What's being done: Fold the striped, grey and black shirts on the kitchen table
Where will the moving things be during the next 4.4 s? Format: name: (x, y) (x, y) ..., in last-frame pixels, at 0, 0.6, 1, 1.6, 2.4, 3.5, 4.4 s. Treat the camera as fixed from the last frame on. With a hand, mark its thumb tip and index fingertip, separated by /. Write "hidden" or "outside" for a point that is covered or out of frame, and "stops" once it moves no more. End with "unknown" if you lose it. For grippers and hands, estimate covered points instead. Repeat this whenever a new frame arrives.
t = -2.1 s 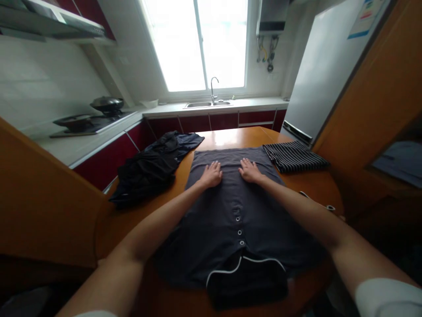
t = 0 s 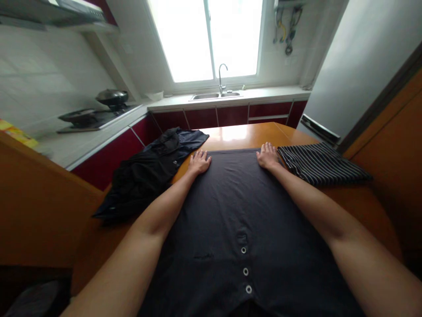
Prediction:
left hand: (211, 157)/(206, 151) (217, 180)/(214, 170) (227, 217)/(227, 198) (227, 230)/(226, 207) unknown
right hand: (257, 154)/(264, 146) (241, 178)/(244, 169) (234, 207)/(235, 190) (232, 221)/(232, 203) (233, 222)/(232, 203) unknown

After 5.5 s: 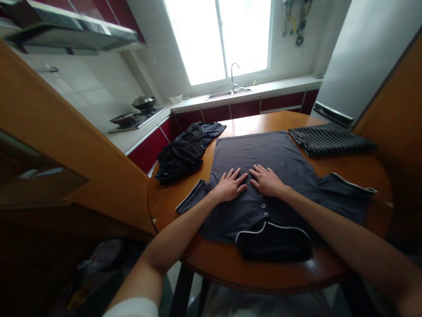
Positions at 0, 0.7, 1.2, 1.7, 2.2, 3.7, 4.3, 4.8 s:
left hand: (246, 186)/(247, 174) (207, 179)/(210, 170) (203, 190)/(201, 186) (200, 194)/(202, 190) (225, 168)/(225, 168) (214, 183)/(210, 185) (217, 169)/(222, 169) (229, 177)/(231, 169)
right hand: (250, 180)/(249, 170) (251, 181)/(249, 171) (250, 181)/(249, 171) (250, 181)/(249, 171) (242, 183)/(236, 177) (237, 204)/(234, 206) (237, 202)/(236, 205) (239, 196)/(238, 200)

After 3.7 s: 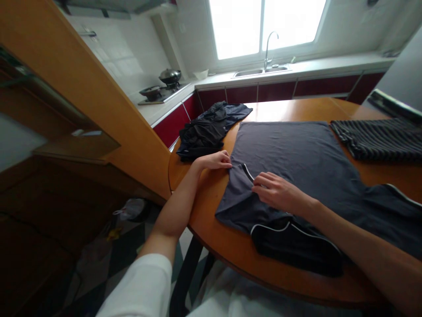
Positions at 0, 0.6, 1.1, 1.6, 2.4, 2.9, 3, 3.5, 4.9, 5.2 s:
left hand: (234, 167)/(228, 169) (239, 154)/(244, 154) (251, 164)/(254, 156) (228, 170)/(227, 168) (252, 170)/(258, 162) (255, 169)/(260, 159) (255, 171)/(260, 161) (236, 164)/(231, 164) (235, 165)/(230, 166) (241, 163)/(240, 164)

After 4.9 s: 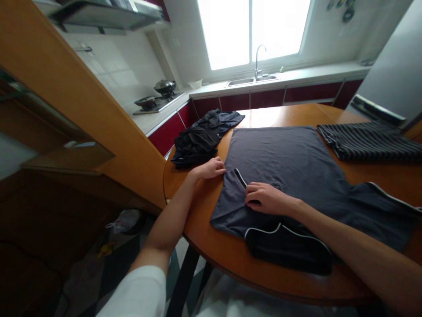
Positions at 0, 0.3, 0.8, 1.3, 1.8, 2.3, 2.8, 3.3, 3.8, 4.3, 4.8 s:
left hand: (228, 171)/(224, 172) (234, 169)/(233, 170) (234, 168)/(235, 169) (236, 162)/(240, 161) (229, 174)/(224, 173) (226, 188)/(225, 177) (245, 176)/(252, 168) (249, 178)/(254, 166) (252, 179)/(257, 170) (251, 177)/(255, 167) (251, 177)/(255, 167)
right hand: (249, 204)/(248, 208) (249, 194)/(248, 196) (249, 194)/(248, 195) (249, 205)/(245, 204) (249, 205)/(248, 209) (247, 205)/(248, 210) stops

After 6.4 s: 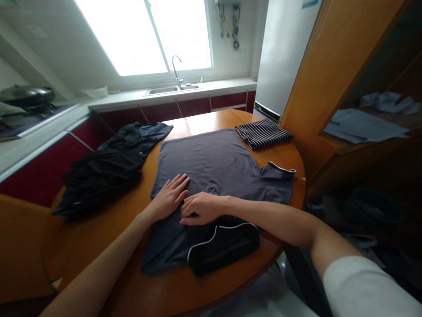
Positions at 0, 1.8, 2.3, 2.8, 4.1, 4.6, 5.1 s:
left hand: (186, 192)/(190, 179) (187, 193)/(191, 180) (186, 195)/(189, 179) (186, 193)/(190, 179) (187, 191)/(190, 179) (223, 200)/(234, 189) (252, 179)/(257, 181)
right hand: (182, 225)/(190, 225) (229, 128)/(227, 131) (221, 133)/(228, 128) (214, 141)/(212, 138) (257, 160)/(256, 164) (259, 164)/(258, 166) (259, 160)/(260, 163)

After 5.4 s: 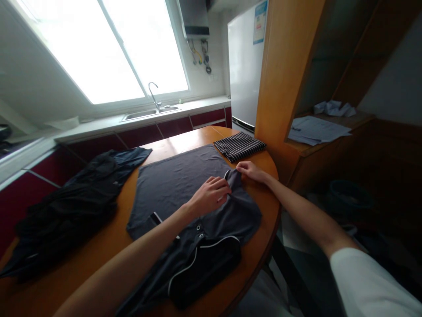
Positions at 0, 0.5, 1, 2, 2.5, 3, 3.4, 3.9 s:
left hand: (225, 194)/(231, 195) (246, 219)/(252, 208) (233, 204)/(238, 198) (218, 196)/(227, 195) (220, 181)/(224, 177) (240, 175)/(235, 178) (225, 173)/(228, 172) (221, 211)/(227, 211)
right hand: (235, 169)/(238, 172) (231, 174)/(233, 176) (230, 175)/(231, 176) (262, 215)/(256, 216) (260, 220)/(258, 219) (264, 219)/(263, 224) (260, 203)/(252, 202) (236, 183)/(232, 177)

